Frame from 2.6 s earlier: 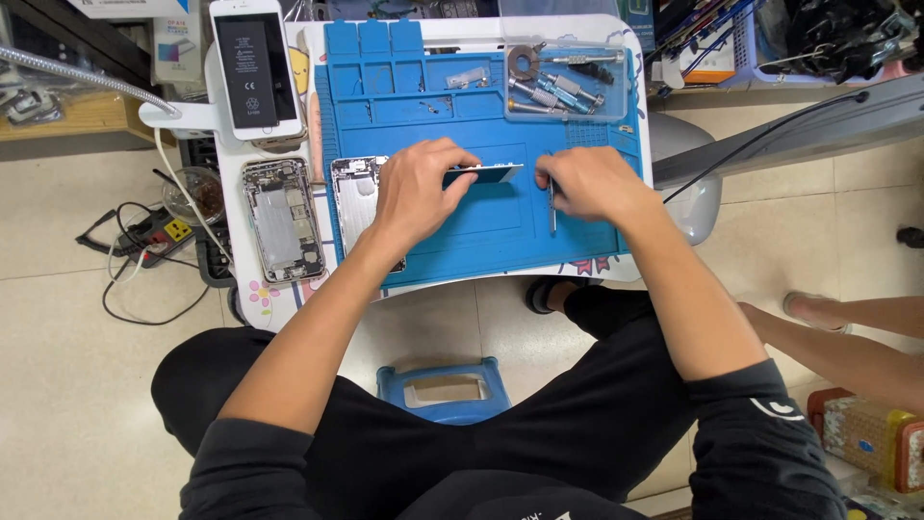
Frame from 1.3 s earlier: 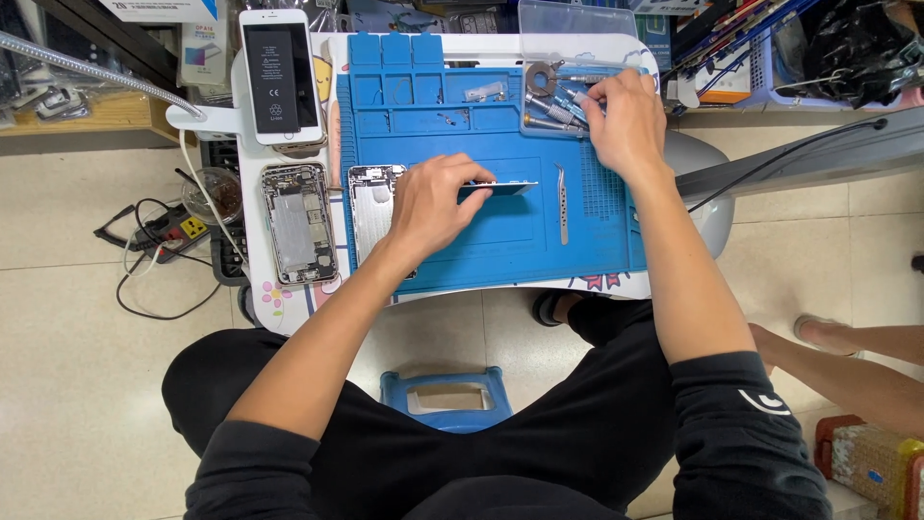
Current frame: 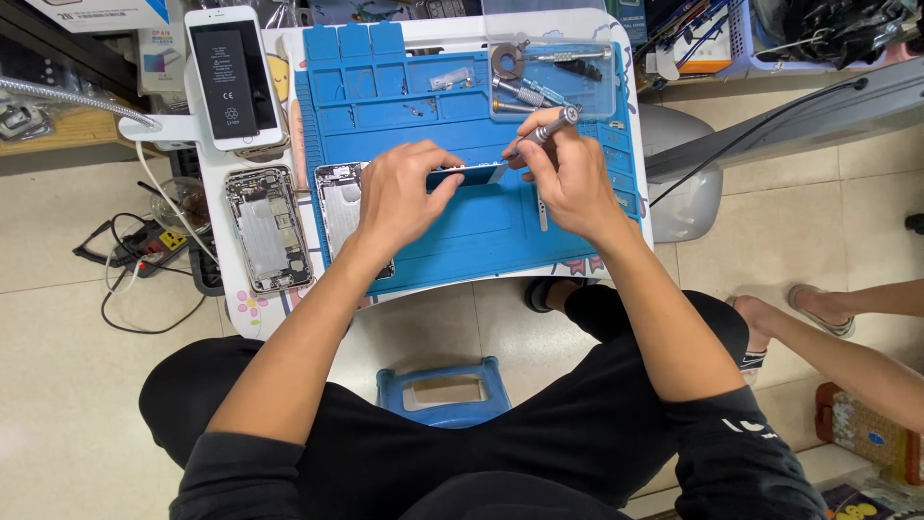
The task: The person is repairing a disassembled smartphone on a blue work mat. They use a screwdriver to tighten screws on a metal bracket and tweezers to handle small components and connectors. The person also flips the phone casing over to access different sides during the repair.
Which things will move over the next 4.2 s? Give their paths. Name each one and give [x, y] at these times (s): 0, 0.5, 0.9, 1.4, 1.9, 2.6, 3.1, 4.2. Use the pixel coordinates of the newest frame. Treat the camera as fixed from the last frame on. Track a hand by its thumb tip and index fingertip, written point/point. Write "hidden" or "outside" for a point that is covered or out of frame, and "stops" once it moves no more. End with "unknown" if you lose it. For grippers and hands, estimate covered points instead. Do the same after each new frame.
silver precision screwdriver: [544, 131] [527, 134] [521, 143] [505, 140] stops
right hand: [520, 140]/[520, 137] [507, 143]/[506, 139] [499, 148]/[500, 142] [496, 150]/[514, 115] [508, 128]/[518, 124] [500, 133]/[501, 123] [499, 139]/[511, 126] [503, 136]/[509, 126]

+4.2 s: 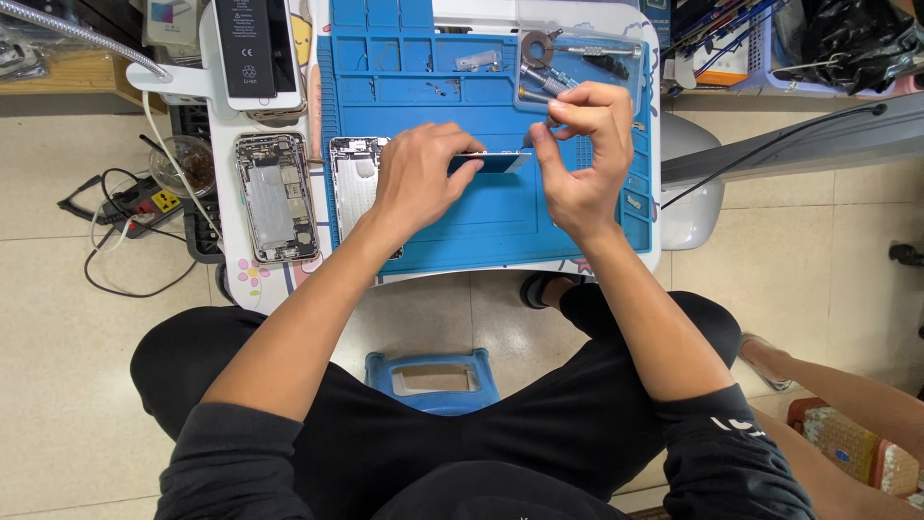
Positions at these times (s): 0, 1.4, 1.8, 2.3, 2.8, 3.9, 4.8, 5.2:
silver precision screwdriver: [543, 130] [543, 122] [549, 119] [547, 117] [541, 109] [535, 109] [647, 72] [593, 72]
right hand: [539, 122]/[548, 112] [531, 140]/[567, 87] [531, 140]/[570, 84] [531, 137]/[575, 80] [521, 123]/[585, 64] [509, 128]/[573, 70] [625, 60]/[636, 61] [589, 75]/[588, 59]

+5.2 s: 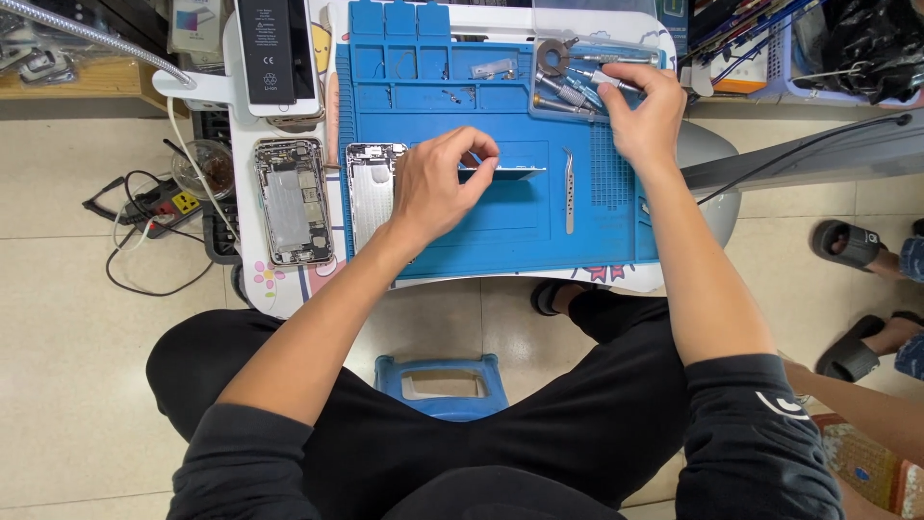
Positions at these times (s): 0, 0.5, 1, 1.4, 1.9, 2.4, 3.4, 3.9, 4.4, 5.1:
curved metal tweezers: [569, 194] [569, 194] [575, 190] [588, 150] [604, 132] [580, 138] [568, 136] stops
right hand: [604, 83]/[604, 68] [608, 89]/[603, 79] [575, 195]/[588, 181] [582, 166]/[596, 139] [583, 133]/[578, 128] [557, 132]/[543, 146] [541, 131]/[530, 146] stops

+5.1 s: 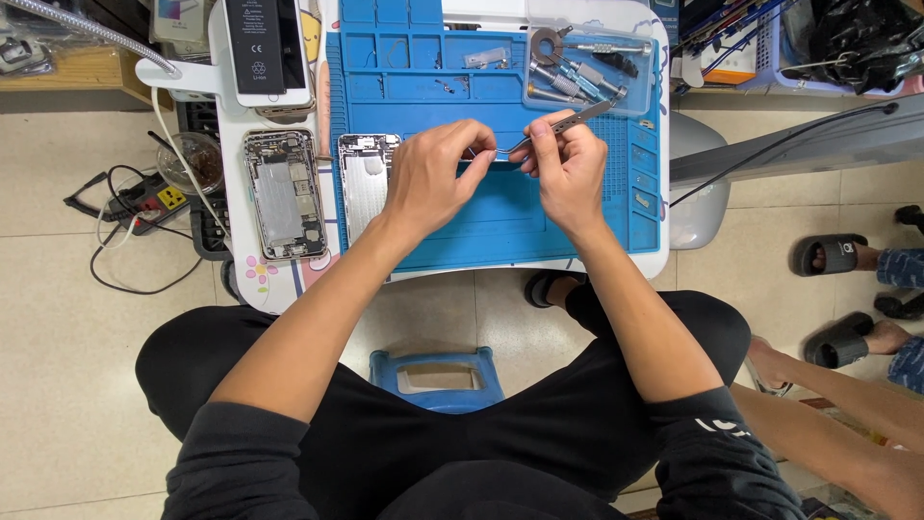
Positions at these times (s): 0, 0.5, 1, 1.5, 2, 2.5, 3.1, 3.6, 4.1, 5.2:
phone screen assembly: [498, 165] [499, 165] [497, 164] [499, 162] [501, 161] [502, 160] [509, 171] [493, 189] [476, 192] [471, 190]
curved metal tweezers: [562, 126] [562, 124] [564, 123] [695, 112] [679, 132] [682, 122] [549, 174] [537, 207] [520, 208] [558, 154]
left hand: [489, 151]/[493, 154] [491, 153]/[493, 153] [492, 151]/[496, 145] [494, 146]/[494, 148] [494, 145]/[495, 148] [493, 146]/[494, 149] [496, 168]/[494, 167] [480, 207]/[483, 197] [449, 227]/[458, 171] [424, 221]/[426, 169]
right hand: [537, 119]/[525, 136] [537, 118]/[524, 135] [540, 117]/[529, 134] [671, 114]/[660, 140] [656, 137]/[655, 162] [670, 122]/[667, 149] [531, 188]/[532, 181] [529, 201]/[532, 213] [520, 213]/[520, 223] [553, 160]/[557, 136]

